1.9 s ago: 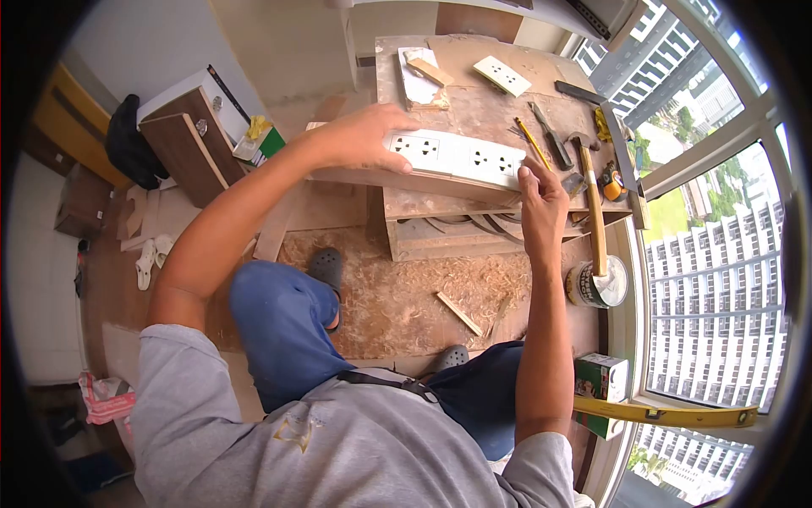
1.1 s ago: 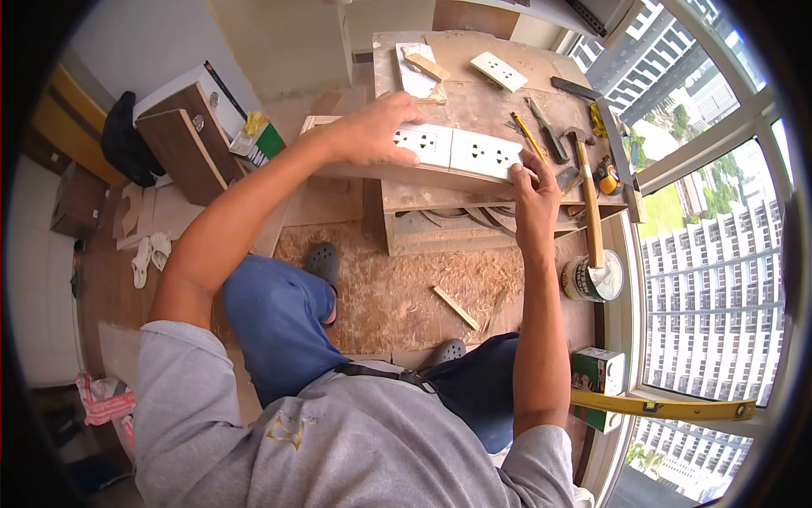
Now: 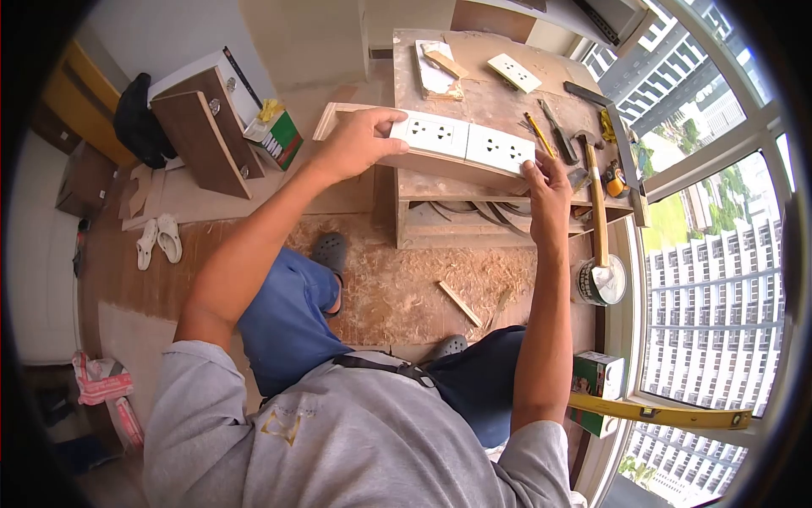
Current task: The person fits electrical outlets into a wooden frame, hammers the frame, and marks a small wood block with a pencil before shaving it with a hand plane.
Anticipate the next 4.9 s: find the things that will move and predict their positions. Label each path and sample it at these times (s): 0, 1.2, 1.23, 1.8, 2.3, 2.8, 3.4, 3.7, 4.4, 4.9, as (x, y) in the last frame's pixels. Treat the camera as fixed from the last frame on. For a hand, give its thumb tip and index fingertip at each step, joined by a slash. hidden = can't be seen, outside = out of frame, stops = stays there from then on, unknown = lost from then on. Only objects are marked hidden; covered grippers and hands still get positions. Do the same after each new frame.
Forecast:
long wooden box frame: (425, 160) (425, 160) (425, 160) (425, 160) (441, 159) (436, 154) (441, 163) stops
white double electrical outlet: (500, 150) (502, 151) (502, 151) (502, 151) (518, 152) (517, 153) (528, 152) stops
white double electrical outlet: (430, 132) (430, 132) (430, 132) (430, 132) (444, 138) (442, 138) (455, 141) stops
off-white double electrical outlet: (514, 72) (514, 72) (514, 72) (514, 72) (514, 72) (514, 72) (514, 72) (514, 72) (459, 17) (380, 128)
left hand: (407, 144)/(402, 119) (359, 117)/(353, 94) (350, 116)/(344, 93) (335, 118)/(339, 113) (342, 134)/(340, 129) (330, 140)/(321, 121) (426, 91)/(428, 59) (498, 66)/(537, 52) (440, 45)/(422, 25) (373, 152)/(384, 108)
right hand: (528, 158)/(532, 149) (568, 166)/(563, 160) (570, 170)/(566, 164) (553, 179)/(544, 175) (551, 178)/(547, 174) (545, 182)/(544, 183) (565, 184)/(570, 169) (577, 180)/(576, 169) (580, 173)/(577, 164) (565, 169)/(563, 158)

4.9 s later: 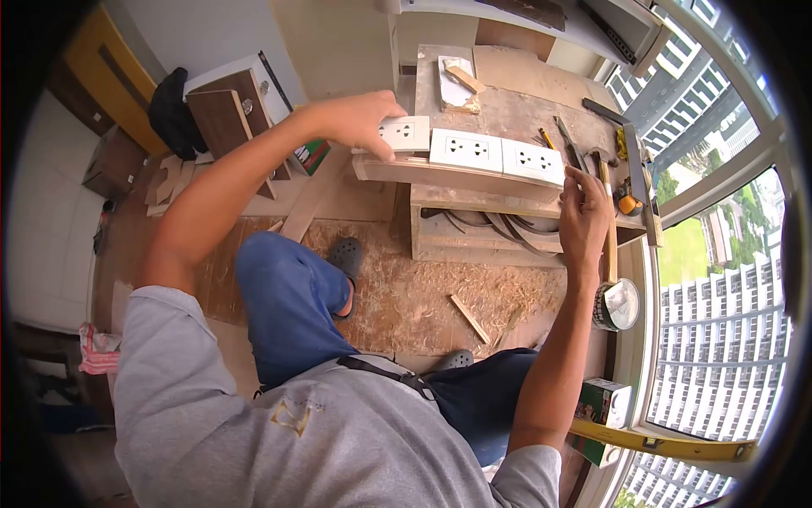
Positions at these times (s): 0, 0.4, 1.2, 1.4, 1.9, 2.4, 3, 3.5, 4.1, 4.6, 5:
left hand: (387, 154)/(402, 115) (385, 163)/(403, 124) (389, 164)/(402, 120) (391, 161)/(402, 122) (393, 160)/(402, 121) (394, 161)/(401, 120) (402, 156)/(405, 111) (454, 168)/(454, 119) (471, 169)/(470, 127) (472, 169)/(469, 128) (426, 100)/(426, 73)
right hand: (571, 178)/(570, 168) (569, 176)/(568, 167) (463, 164)/(473, 119) (443, 163)/(451, 120) (443, 162)/(450, 124) (441, 162)/(450, 125) (482, 131)/(503, 95) (563, 171)/(565, 168) (549, 176)/(567, 169) (548, 176)/(566, 170) (552, 174)/(570, 162)

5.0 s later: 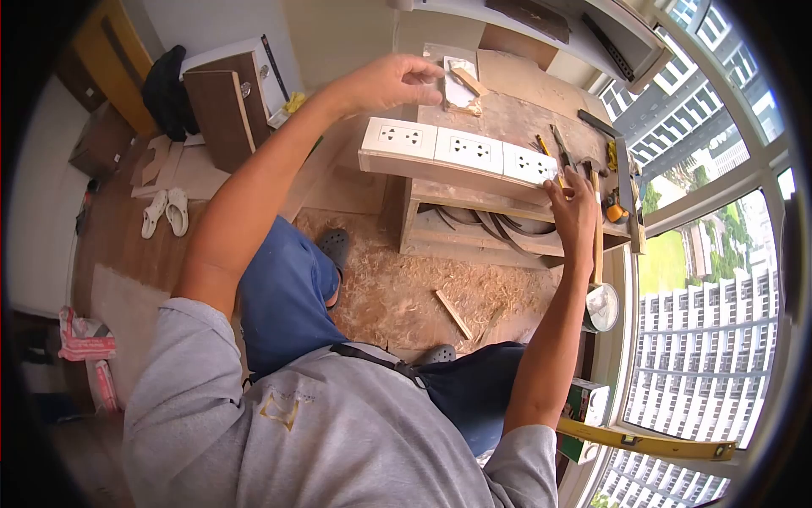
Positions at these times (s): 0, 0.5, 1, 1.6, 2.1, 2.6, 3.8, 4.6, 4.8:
white double electrical outlet: (530, 165) (515, 160) (499, 154) (530, 167) stops
white double electrical outlet: (469, 149) (465, 146) (465, 147) (471, 150) (471, 150) (472, 150) (503, 93) (517, 111) (517, 111)
left hand: (441, 99)/(440, 73) (369, 151)/(371, 109) (370, 154)/(373, 112) (363, 147)/(370, 109) (365, 145)/(372, 114) (460, 161)/(464, 113) (511, 90)/(501, 66) (443, 144)/(450, 95) (389, 162)/(404, 117)
right hand: (549, 179)/(565, 169) (473, 164)/(479, 128) (472, 162)/(477, 126) (536, 178)/(552, 153) (544, 185)/(560, 167) (550, 182)/(565, 165) (549, 182)/(562, 170) (547, 180)/(562, 163) (550, 178)/(564, 159)

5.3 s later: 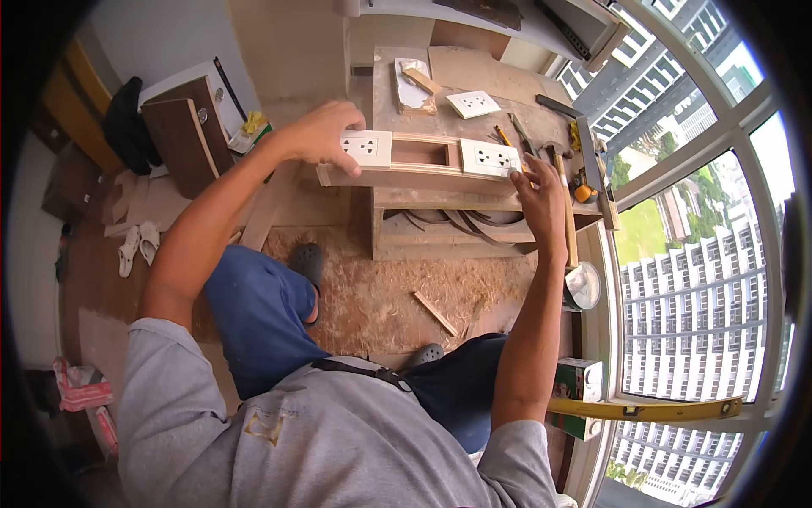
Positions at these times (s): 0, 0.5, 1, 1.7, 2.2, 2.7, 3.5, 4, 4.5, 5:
white double electrical outlet: (491, 157) (491, 158) (492, 159) (486, 156) (492, 130) (527, 97) (529, 113) stops
off-white double electrical outlet: (360, 147) (362, 143) (459, 50) (462, 83) stops
small square wood block: (453, 155) (453, 155) (453, 155) (453, 155) (460, 158) (462, 159) (464, 154) (476, 154) (492, 154) (511, 155)
left hand: (351, 166)/(356, 126) (356, 162)/(358, 127) (458, 62)/(432, 47) (468, 113)/(449, 94) (426, 178)/(416, 167) (423, 176)/(410, 168) (428, 180)/(416, 164) (422, 170)/(414, 119) (426, 174)/(415, 125) (437, 157)/(427, 103)
right hand: (514, 170)/(527, 151) (527, 161)/(537, 146) (529, 163)/(537, 148) (469, 151)/(506, 137) (483, 136)/(521, 119) (518, 83)/(534, 90) (433, 157)/(481, 162) (444, 153)/(473, 159) (453, 143)/(467, 158) (468, 157)/(485, 162)

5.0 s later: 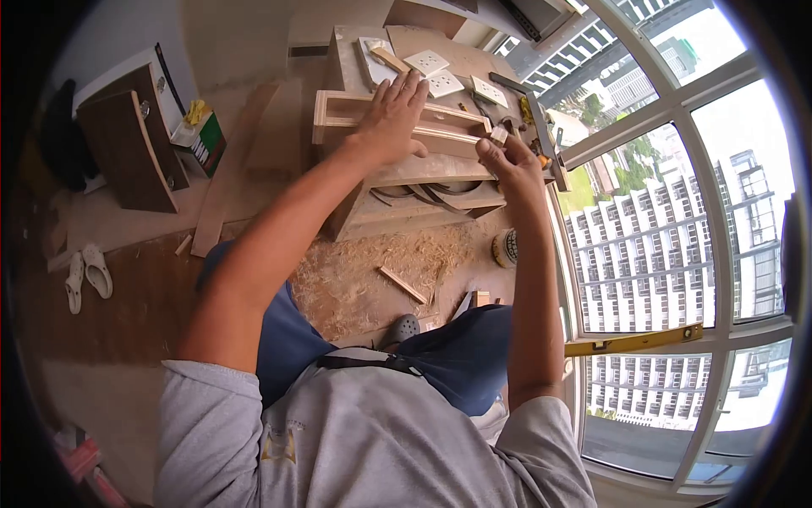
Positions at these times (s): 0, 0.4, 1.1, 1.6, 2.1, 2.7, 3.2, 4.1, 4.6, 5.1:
long wooden box frame: (406, 127) (407, 127) (407, 127) (407, 127) (407, 127) (407, 127) (405, 125) (455, 22) (424, 32) (436, 44)
small square wood block: (499, 135) (452, 197) (364, 188) (353, 192) (352, 199) (338, 183) (321, 187) (325, 190) (329, 185) (353, 195)
left hand: (420, 135)/(414, 84) (442, 200)/(423, 168) (349, 185)/(371, 182) (339, 188)/(351, 194) (340, 198)/(350, 198) (332, 175)/(338, 175) (315, 175)/(321, 172) (318, 175)/(324, 168) (325, 163)/(331, 163) (349, 177)/(357, 180)
right hand: (478, 139)/(481, 142) (436, 195)/(468, 170) (452, 231)/(456, 219) (417, 243)/(418, 235) (404, 250)/(403, 245) (449, 179)/(454, 165) (471, 146)/(487, 111) (481, 41)/(474, 0) (441, 43)/(436, 12) (461, 60)/(463, 27)

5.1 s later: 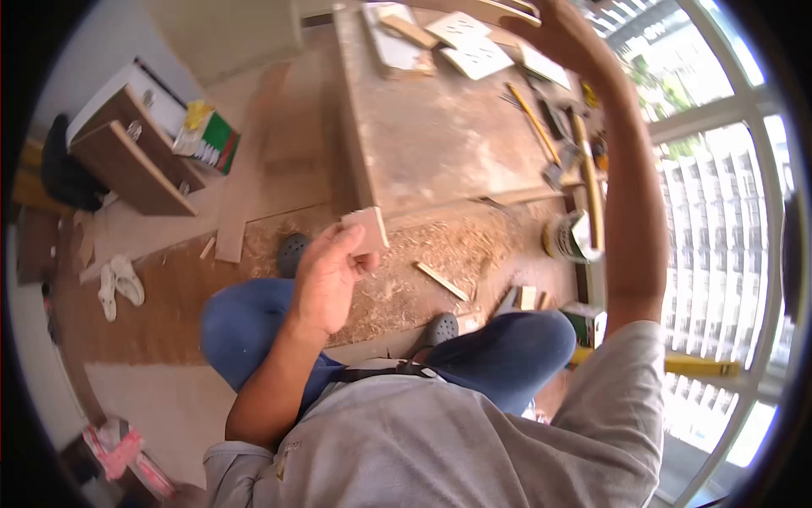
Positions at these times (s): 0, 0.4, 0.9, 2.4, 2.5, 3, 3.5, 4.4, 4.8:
small square wood block: (365, 231) (388, 220) (356, 200) (371, 204) stops
yellow pencil: (533, 123) (533, 123) (604, 152) (458, 159) (458, 158) (458, 159) (456, 155) (454, 150) (456, 164)
left hand: (351, 223)/(366, 217) (381, 210)/(383, 210) (347, 189)/(356, 191) (367, 190)/(376, 196) stops
right hand: (506, 30)/outside (571, 146)/(572, 142) (561, 160)/(546, 162) (404, 169)/(407, 168) (406, 167)/(407, 167) (405, 168)/(408, 170) (404, 166)/(407, 166) (401, 163)/(405, 161) (404, 171)/(406, 172)

